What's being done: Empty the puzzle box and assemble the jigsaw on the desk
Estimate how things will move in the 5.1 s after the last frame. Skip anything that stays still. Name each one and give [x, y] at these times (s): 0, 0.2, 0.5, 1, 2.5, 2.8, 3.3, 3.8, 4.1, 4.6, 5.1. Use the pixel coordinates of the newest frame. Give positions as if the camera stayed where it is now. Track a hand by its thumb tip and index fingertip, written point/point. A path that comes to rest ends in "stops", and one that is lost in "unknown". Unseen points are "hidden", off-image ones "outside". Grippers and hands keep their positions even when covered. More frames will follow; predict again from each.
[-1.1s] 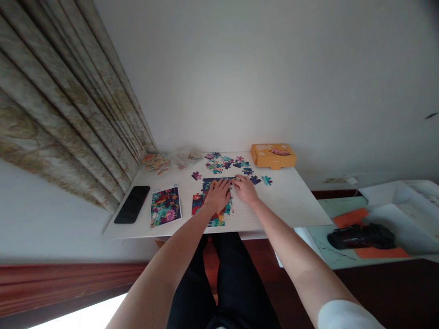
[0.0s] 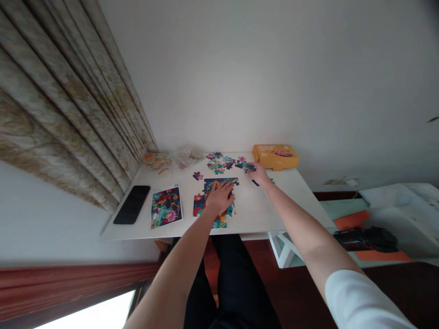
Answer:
navy patterned edge puzzle piece: [250, 168] [245, 174] [244, 180] stops
dark blue puzzle piece: [255, 183] [255, 183] [255, 183] [255, 183] [255, 183] [255, 183] [255, 183] [259, 183] [258, 184] [250, 185] [222, 202]
left hand: [233, 195]/[235, 185] [233, 194]/[235, 185] [233, 195]/[235, 186] [233, 195]/[235, 186] [232, 193]/[233, 188] [224, 192]/[226, 191] [207, 205]/[209, 202] [207, 205]/[209, 203] [209, 207]/[210, 204] [214, 209]/[216, 203] [221, 210]/[225, 200]
right hand: [245, 171]/[246, 165] [239, 174]/[243, 170] [242, 180]/[242, 177] [242, 179]/[241, 176] [258, 184]/[260, 180] [259, 184]/[262, 178] [257, 185]/[260, 176] [258, 189]/[259, 186] [257, 189]/[258, 183] [249, 185]/[252, 184] [222, 202]/[224, 202]

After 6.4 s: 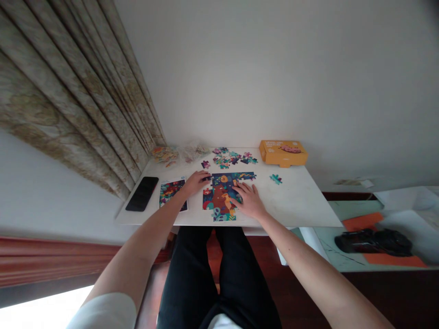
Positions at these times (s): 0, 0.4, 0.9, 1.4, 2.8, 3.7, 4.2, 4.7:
left hand: [210, 181]/[212, 177] [210, 182]/[212, 177] [207, 183]/[214, 178] [210, 182]/[215, 178] [231, 202]/[231, 192] [230, 202]/[230, 194] [219, 168]/[218, 160] [227, 163]/[225, 159]
right hand: [231, 198]/[231, 188] [231, 198]/[231, 188] [231, 198]/[231, 188] [230, 200]/[231, 189] [271, 181]/[272, 176] [277, 182]/[277, 178] [271, 186]/[270, 182] [270, 186]/[270, 182]

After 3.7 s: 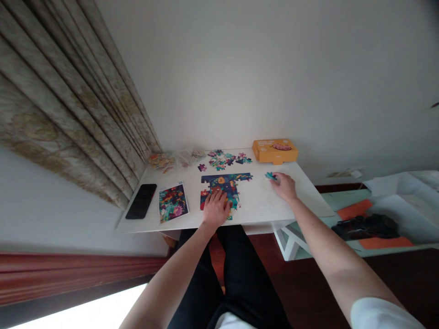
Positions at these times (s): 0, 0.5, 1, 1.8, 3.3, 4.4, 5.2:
left hand: [228, 202]/[228, 195] [215, 171]/[214, 163] [223, 165]/[220, 161] [232, 159]/[227, 153] [242, 210]/[246, 198] [238, 209]/[241, 204] [219, 165]/[214, 155]
right hand: [271, 179]/[271, 175] [266, 184]/[265, 180] [265, 184]/[265, 179] [266, 183]/[265, 179] [247, 203]/[244, 198] [247, 201]/[246, 197] [257, 190]/[259, 194]

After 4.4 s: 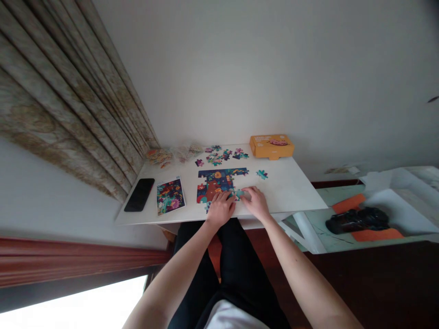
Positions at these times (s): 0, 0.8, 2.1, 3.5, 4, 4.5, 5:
teal puzzle piece: [262, 174] [262, 174] [260, 175] [241, 183] [247, 198] [247, 188] [247, 189]
teal multicolored edge puzzle piece: hidden [214, 156] [228, 190] [223, 184] [224, 186] stops
left hand: [234, 203]/[237, 198] [216, 160]/[211, 151] [230, 191]/[232, 185] [223, 187]/[225, 184] [224, 189]/[225, 185] stops
right hand: [243, 195]/[241, 191] [253, 185]/[255, 188] [260, 179]/[263, 171] [241, 187]/[242, 185] [250, 202]/[250, 201] [251, 193]/[248, 193] [252, 194]/[244, 194]

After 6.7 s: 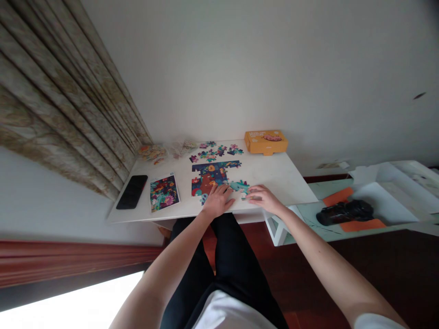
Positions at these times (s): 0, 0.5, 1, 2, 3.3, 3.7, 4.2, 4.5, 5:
green multicolored puzzle piece: hidden hidden hidden hidden hidden hidden [216, 151] [226, 187] [238, 195]
left hand: [232, 199]/[234, 191] [232, 199]/[234, 192] [232, 199]/[234, 191] [232, 198]/[233, 191] [220, 174]/[222, 168] [216, 154]/[213, 147] [221, 156]/[219, 148] [230, 189]/[231, 181] [238, 201]/[240, 198]
right hand: [247, 200]/[245, 198] [246, 198]/[241, 193] [246, 198]/[240, 194] [247, 199]/[240, 193] [253, 175]/[252, 172] [251, 175]/[252, 172] [250, 176]/[251, 172] [249, 179]/[248, 175] [245, 192]/[240, 188]

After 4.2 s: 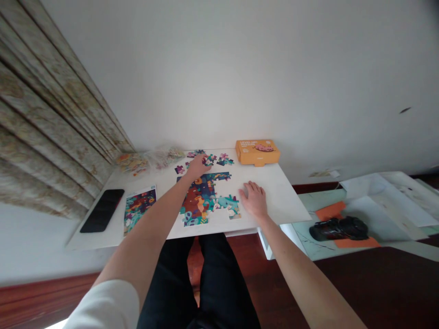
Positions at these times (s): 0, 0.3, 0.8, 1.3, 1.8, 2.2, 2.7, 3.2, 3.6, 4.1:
green multicolored puzzle piece: [205, 162] [214, 204] [226, 213] [226, 213] [226, 213] [225, 214] stops
left hand: [209, 167]/[208, 158] [218, 207]/[219, 197] [226, 220]/[229, 217] [226, 222]/[232, 216] [226, 222]/[231, 215] [226, 222]/[232, 215] [225, 221]/[232, 215] [225, 226]/[229, 214] [209, 223]/[212, 210] [193, 224]/[196, 212]
right hand: [241, 190]/[242, 185] [239, 194]/[238, 189] [235, 209]/[230, 204] [234, 209]/[229, 204] [234, 209]/[229, 204] [234, 209]/[229, 204] [234, 209]/[229, 204] [234, 209]/[229, 204] [231, 211]/[229, 203] [230, 216]/[224, 210]

